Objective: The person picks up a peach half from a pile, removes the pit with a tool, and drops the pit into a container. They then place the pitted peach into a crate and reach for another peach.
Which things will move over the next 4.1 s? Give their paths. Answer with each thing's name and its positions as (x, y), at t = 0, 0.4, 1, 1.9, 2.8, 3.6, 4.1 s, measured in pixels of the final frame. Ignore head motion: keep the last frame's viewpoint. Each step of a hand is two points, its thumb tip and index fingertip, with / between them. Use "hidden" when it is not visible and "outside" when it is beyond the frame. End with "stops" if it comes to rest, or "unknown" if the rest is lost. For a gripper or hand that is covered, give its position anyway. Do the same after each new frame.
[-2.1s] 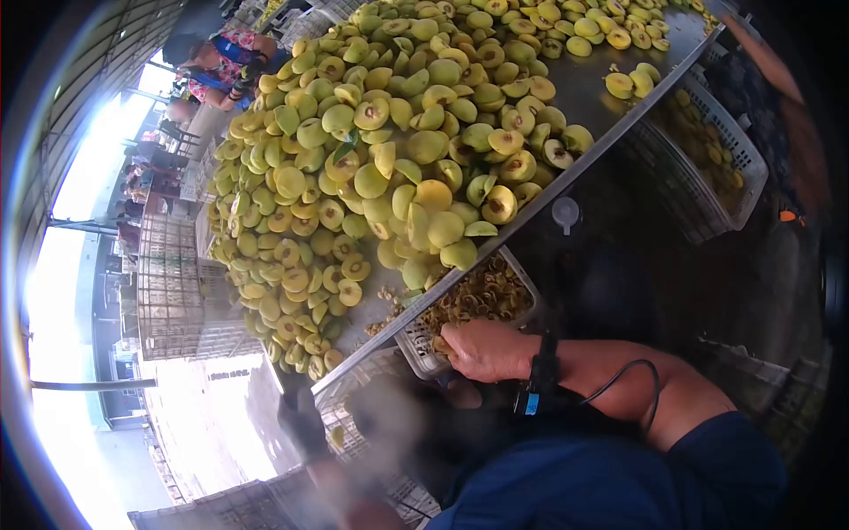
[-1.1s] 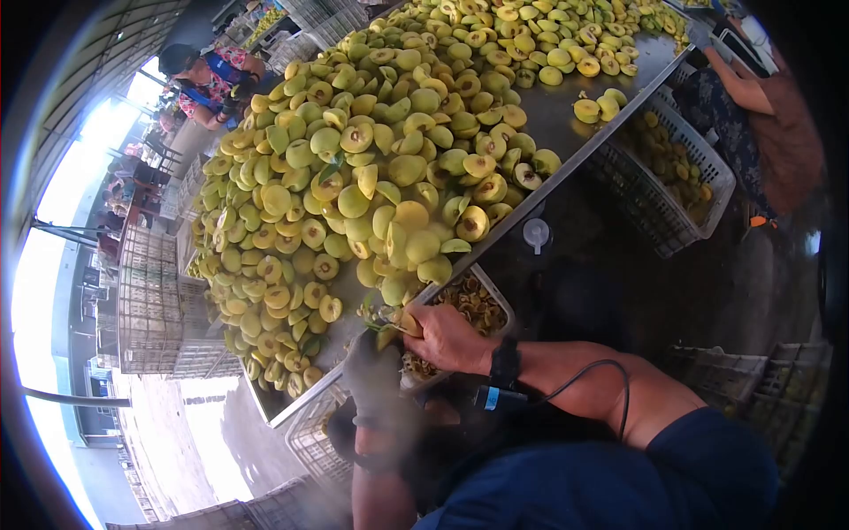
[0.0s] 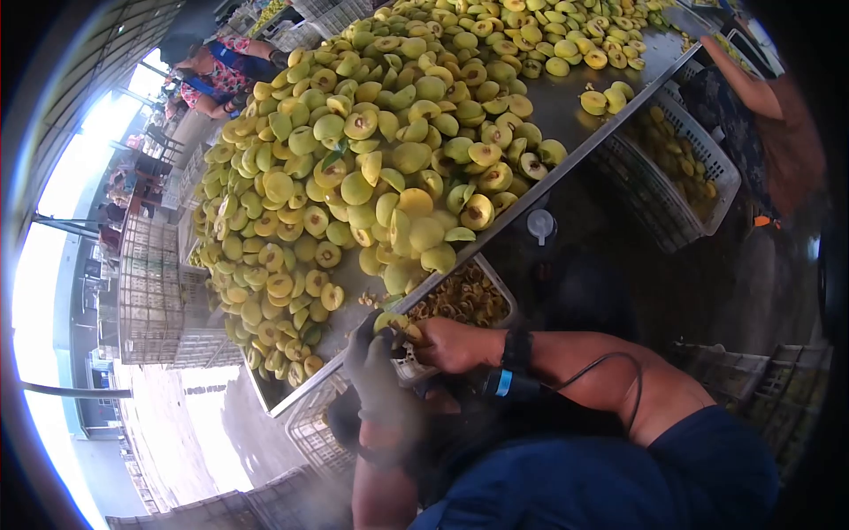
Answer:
wooden-handled pitting tool: (413, 334) (408, 342) (413, 359) (420, 347) (410, 360) (407, 294) (406, 321)
yellow-green peach half: (390, 325) (385, 334) (400, 341) (324, 435) hidden hidden hidden
yellow-green peach half: (332, 297) (332, 297) (332, 297) (332, 297) (324, 433) hidden hidden
yellow-green peach half: hidden hidden hidden hidden (312, 307) (375, 298) (375, 325)
left hand: (386, 335)/(378, 316) (359, 333)/(378, 322) (375, 321)/(400, 320) (287, 396)/(284, 400) (289, 409)/(279, 406) (373, 312)/(369, 288) (376, 340)/(363, 309)
right hand: (410, 360)/(401, 356) (410, 366)/(397, 358) (419, 392)/(433, 390) (421, 363)/(425, 357) (412, 375)/(417, 367) (399, 311)/(408, 305) (410, 338)/(412, 322)

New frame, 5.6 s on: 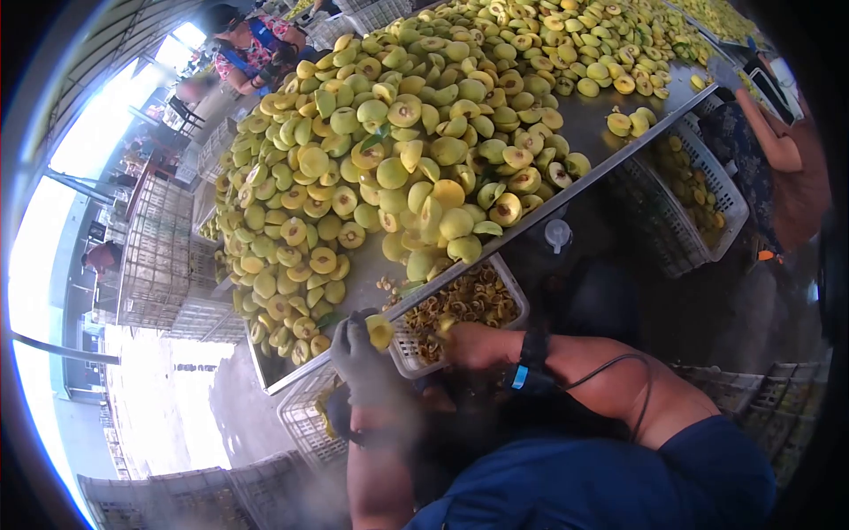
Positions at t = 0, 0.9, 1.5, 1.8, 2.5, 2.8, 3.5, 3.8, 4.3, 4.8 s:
wooden-handled pitting tool: (444, 329) (424, 329) (432, 303) (429, 316) (428, 318) stops
yellow-green peach half: hidden (341, 267) (408, 296) (408, 306) (407, 307) stops
left hand: (351, 319)/(368, 316) (344, 270)/(332, 261) (402, 308)/(391, 293) (402, 313)/(391, 303) (406, 318)/(391, 307) (405, 317)/(390, 299) (408, 326)/(392, 306) (408, 323)/(390, 302) (411, 326)/(394, 308) (418, 336)/(401, 317)
right hand: (440, 359)/(453, 365) (424, 341)/(433, 338) (437, 323)/(440, 309) (431, 336)/(430, 330) (428, 336)/(431, 333) (432, 343)/(436, 350) (429, 345)/(426, 341) (433, 336)/(436, 320) (425, 349)/(424, 337) (427, 353)/(423, 349)

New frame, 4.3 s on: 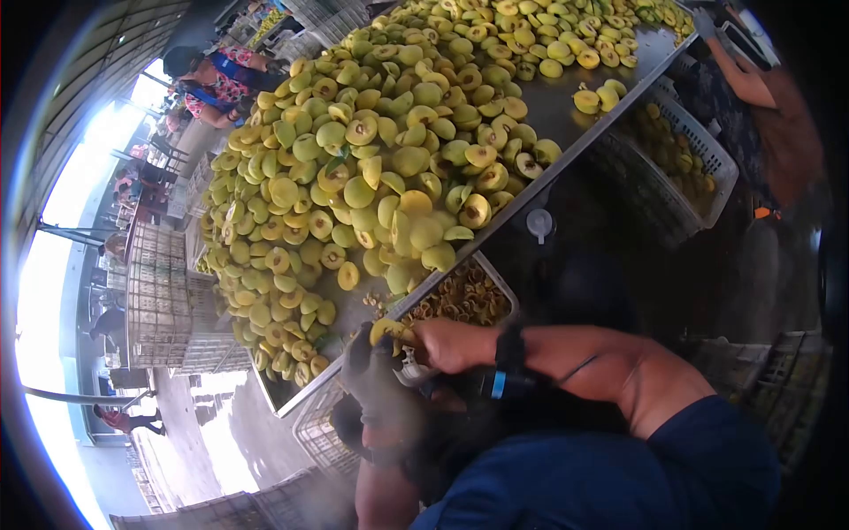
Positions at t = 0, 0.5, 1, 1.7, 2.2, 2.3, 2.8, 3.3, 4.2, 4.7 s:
wooden-handled pitting tool: (407, 335) (407, 337) (414, 331) (424, 302) (421, 332) (415, 328) (413, 337) (411, 339) (418, 352) (421, 349)
left hand: (391, 343)/(373, 326) (398, 351)/(380, 335) (389, 343)/(368, 316) (400, 325)/(395, 306) (400, 334)/(380, 312) (398, 337)/(377, 316) (395, 344)/(375, 318) (395, 350)/(377, 327) (366, 326)/(367, 322) (277, 381)/(277, 379)
right hand: (410, 362)/(409, 349) (412, 366)/(408, 362) (421, 352)/(424, 340) (421, 318)/(425, 310) (424, 356)/(422, 354) (419, 352)/(417, 347) (417, 363)/(416, 365) (419, 363)/(417, 358) (423, 376)/(433, 378) (421, 369)/(430, 372)

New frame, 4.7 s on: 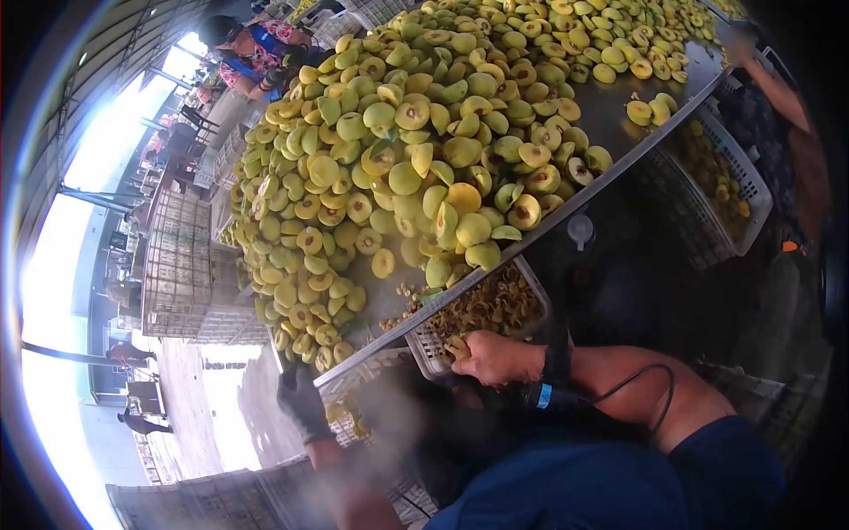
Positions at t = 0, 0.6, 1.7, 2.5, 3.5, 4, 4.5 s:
wooden-handled pitting tool: (456, 348) (451, 351) (448, 356) (434, 354) (462, 348) (447, 348) (435, 336)
yellow-green peach half: (342, 351) (334, 332) hidden hidden hidden hidden hidden
yellow-green peach half: (382, 264) (382, 264) (341, 340) (411, 351) (354, 376) hidden hidden
yellow-green peach half: hidden hidden hidden (354, 314) (354, 314) (354, 307) (395, 317)
left hand: (299, 366)/(299, 363) (339, 332)/(325, 321) (340, 356)/(330, 321) (405, 363)/(408, 330) (340, 365)/(343, 359) (358, 309)/(346, 290) (389, 332)/(383, 311)
right hand: (455, 369)/(463, 372) (450, 368)/(459, 362) (448, 373)/(454, 368) (437, 373)/(437, 359) (453, 367)/(471, 373) (444, 365)/(451, 369) (435, 353)/(438, 350)

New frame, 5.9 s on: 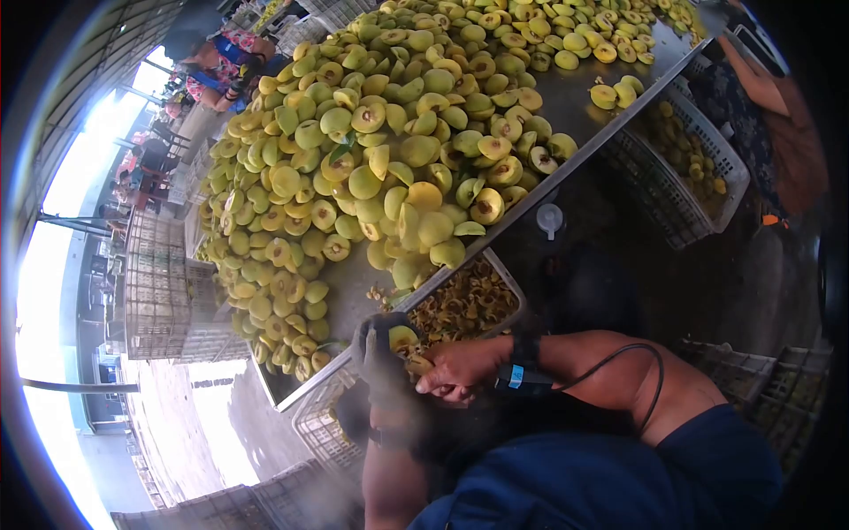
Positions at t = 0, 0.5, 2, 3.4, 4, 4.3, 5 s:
wooden-handled pitting tool: (417, 363) (430, 348) (416, 345) (422, 278) (472, 239) (637, 110) (476, 151)
yellow-green peach half: hidden hidden hidden (394, 288) (441, 268) (614, 116) (594, 95)
left hand: (380, 326)/(390, 321) (293, 314)/(276, 299) (384, 325)/(393, 313) (385, 303)/(375, 267) (435, 317)/(410, 269) (404, 314)/(384, 286) (413, 354)/(406, 331)
right hand: (417, 391)/(444, 390) (430, 369)/(446, 374) (416, 371)/(427, 378) (403, 300)/(415, 293) (457, 255)/(457, 260) (620, 108)/(619, 116) (474, 176)/(481, 183)

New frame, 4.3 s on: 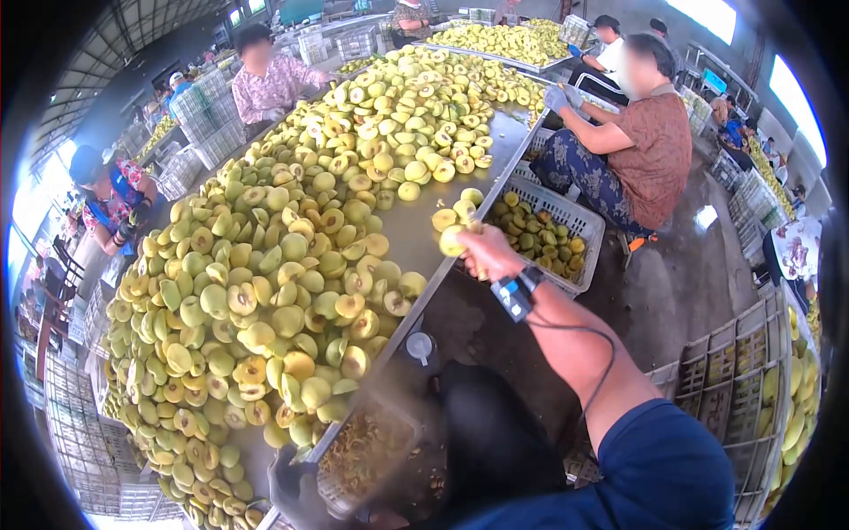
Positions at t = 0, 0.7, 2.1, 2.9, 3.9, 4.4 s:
wooden-handled pitting tool: (472, 231) (330, 327) (312, 429) (309, 453) (328, 513) (343, 501)
yellow-green peach half: (454, 241) (434, 224) stops
yellow-green peach half: hidden hidden hidden (286, 448) (310, 502) outside
left hand: (311, 473)/(287, 450) (333, 499)/(319, 481) (265, 384)/(252, 363) (288, 457)/(274, 442) (287, 497)/(302, 486) (271, 522)/(262, 516)
right hand: (456, 236)/(457, 242) (333, 349)/(340, 354) (318, 448)/(324, 438) (317, 465)/(322, 459) outside (353, 516)/(359, 516)

